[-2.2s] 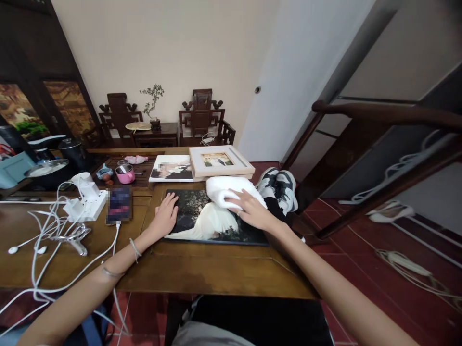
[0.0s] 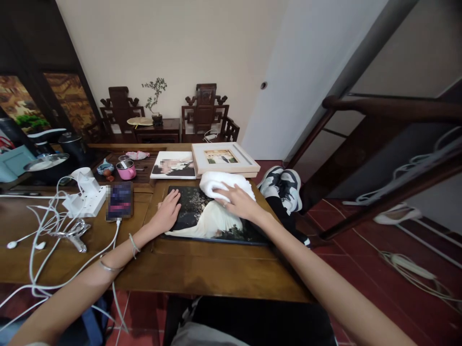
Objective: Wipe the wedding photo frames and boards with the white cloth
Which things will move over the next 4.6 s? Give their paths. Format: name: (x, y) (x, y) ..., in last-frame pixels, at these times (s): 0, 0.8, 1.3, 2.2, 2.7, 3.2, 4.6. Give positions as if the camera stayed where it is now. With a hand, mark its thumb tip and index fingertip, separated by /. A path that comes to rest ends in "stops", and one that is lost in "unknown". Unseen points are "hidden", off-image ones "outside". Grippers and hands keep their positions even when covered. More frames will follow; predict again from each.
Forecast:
white fluffy cloth: (225, 186) (215, 189) (219, 224) (224, 209) (184, 184) (239, 195) (243, 204)
right hand: (219, 201)/(211, 195) (208, 206)/(201, 200) (228, 252)/(208, 245) (227, 229)/(217, 225) (176, 186)/(172, 186) (243, 216)/(235, 209) (249, 223)/(237, 218)

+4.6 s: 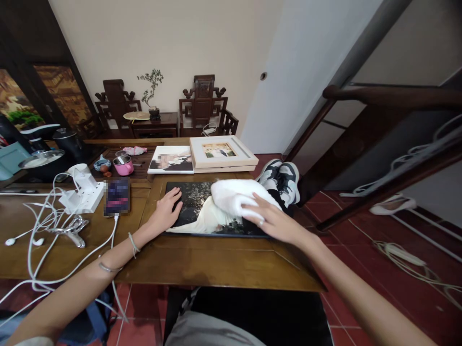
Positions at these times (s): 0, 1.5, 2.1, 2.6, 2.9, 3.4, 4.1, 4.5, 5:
white fluffy cloth: (240, 197) (253, 241) (231, 198) (225, 186) (219, 200) (215, 187) (215, 209) (206, 196) (224, 189)
right hand: (246, 216)/(234, 211) (269, 272)/(254, 268) (228, 222)/(216, 218) (226, 209)/(217, 206) (217, 224)/(204, 221) (210, 205)/(203, 201) (215, 232)/(204, 227) (199, 217)/(190, 211) (216, 205)/(211, 199)

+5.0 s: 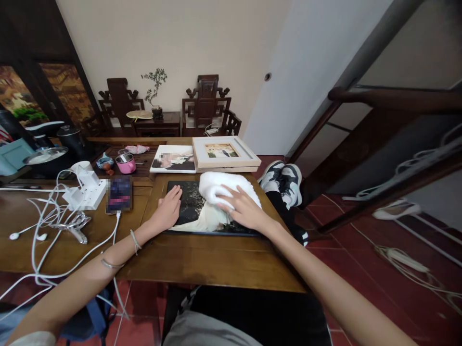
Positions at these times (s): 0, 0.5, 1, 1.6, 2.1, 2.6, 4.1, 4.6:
white fluffy cloth: (226, 189) (205, 222) (219, 184) (240, 183) (239, 214) (239, 196) (236, 182) (257, 230)
left hand: (180, 201)/(185, 192) (175, 189)/(177, 182) (182, 201)/(186, 192) stops
right hand: (218, 205)/(212, 198) (205, 251)/(195, 246) (210, 183)/(206, 182) (239, 189)/(235, 186) (246, 240)/(236, 234) (235, 218)/(227, 211) (235, 194)/(229, 188) (258, 262)/(245, 256)

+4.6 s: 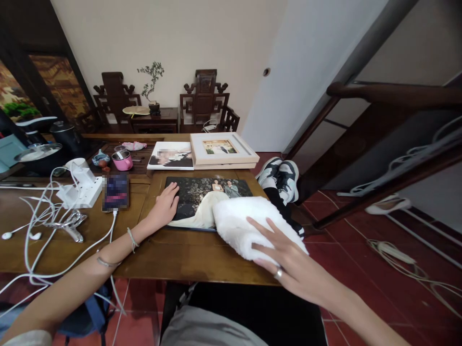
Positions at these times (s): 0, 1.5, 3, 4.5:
white fluffy cloth: (254, 227) (233, 178) (233, 220) (215, 205)
right hand: (255, 258)/(242, 252) (230, 188)/(223, 185) (235, 250)/(224, 243) (210, 229)/(201, 222)

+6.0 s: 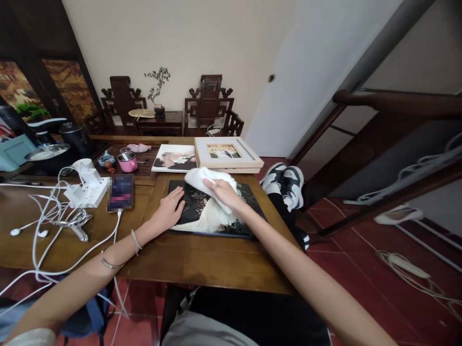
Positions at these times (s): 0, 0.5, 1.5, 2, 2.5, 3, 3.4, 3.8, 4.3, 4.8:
white fluffy cloth: (210, 183) (230, 182) (239, 182) (255, 224) (237, 200) (238, 195) (239, 192) (252, 224) (243, 193) (243, 205)
right hand: (204, 178)/(201, 191) (228, 182)/(224, 189) (238, 189)/(232, 190) (278, 251)/(250, 242) (255, 230)/(228, 225) (252, 216)/(234, 212) (249, 212)/(232, 207) (271, 249)/(250, 246) (252, 213)/(235, 207) (255, 226)/(235, 222)

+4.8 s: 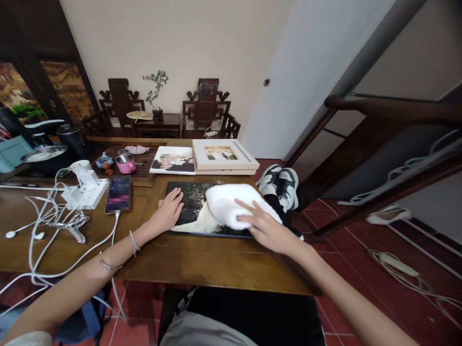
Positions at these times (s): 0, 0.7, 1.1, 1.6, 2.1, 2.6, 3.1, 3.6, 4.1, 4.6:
white fluffy cloth: (239, 206) (234, 239) (215, 182) (220, 231) (208, 180) (222, 224) (201, 195) (234, 215) (187, 181) (242, 197)
left hand: (182, 203)/(186, 195) (181, 203)/(184, 194) (181, 203)/(185, 194) (181, 203)/(185, 194) (180, 202)/(185, 194) (179, 202)/(184, 194) (172, 189)/(177, 182) (182, 198)/(187, 193) (186, 203)/(189, 197) (185, 205)/(187, 195)
right hand: (251, 226)/(232, 222) (259, 274)/(226, 268) (218, 198)/(203, 190) (237, 266)/(209, 259) (208, 194)/(195, 186) (244, 252)/(218, 248) (203, 215)/(186, 208) (250, 239)/(230, 237) (188, 189)/(175, 184) (243, 220)/(228, 212)

